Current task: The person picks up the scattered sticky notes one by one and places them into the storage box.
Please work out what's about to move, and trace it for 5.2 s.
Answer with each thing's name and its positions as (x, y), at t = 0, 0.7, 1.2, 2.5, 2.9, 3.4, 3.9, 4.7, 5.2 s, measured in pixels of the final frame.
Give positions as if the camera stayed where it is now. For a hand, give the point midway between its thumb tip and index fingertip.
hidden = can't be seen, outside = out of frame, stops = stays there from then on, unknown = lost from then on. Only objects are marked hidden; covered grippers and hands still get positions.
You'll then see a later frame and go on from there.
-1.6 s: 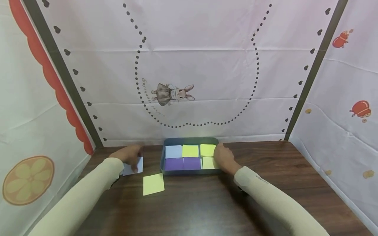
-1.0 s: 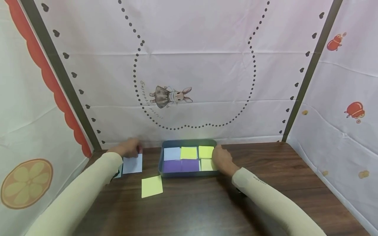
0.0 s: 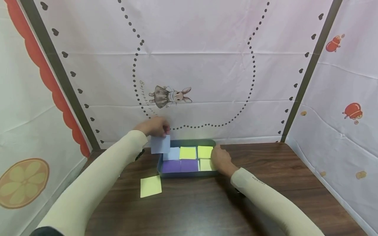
pale lavender sticky note: (160, 144) (193, 158) (200, 163) (205, 167) stops
left hand: (159, 136) (190, 149) (195, 155) (204, 157) (202, 158) (197, 155) (182, 153) (153, 154) (142, 170)

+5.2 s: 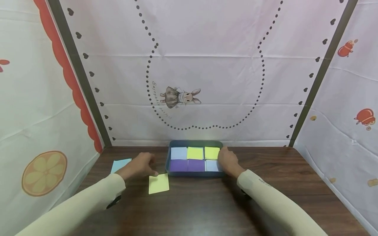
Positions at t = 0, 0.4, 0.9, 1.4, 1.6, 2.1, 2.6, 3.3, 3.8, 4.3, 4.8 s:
pale yellow sticky note: (158, 184) (158, 182) (157, 178) (159, 179) (158, 178) (156, 177) (155, 173) (163, 160) (175, 151) (179, 158) (179, 162)
left hand: (151, 167) (153, 173) (152, 171) (149, 173) (149, 171) (149, 168) (148, 164) (157, 150) (171, 144) (176, 151) (176, 154)

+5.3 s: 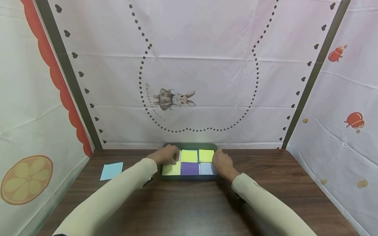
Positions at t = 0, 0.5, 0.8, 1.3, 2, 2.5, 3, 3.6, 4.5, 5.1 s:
left hand: (169, 162) (168, 163) (168, 163) (167, 163) (166, 156) (145, 150) (119, 160) (115, 163) (112, 165) (113, 160)

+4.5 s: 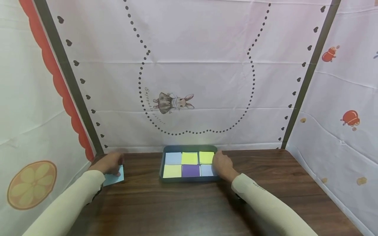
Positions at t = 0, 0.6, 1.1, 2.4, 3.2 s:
light blue sticky note: (115, 176) (116, 175) (126, 160) (171, 146) (175, 159)
left hand: (114, 169) (114, 164) (124, 151) (168, 141) (173, 153)

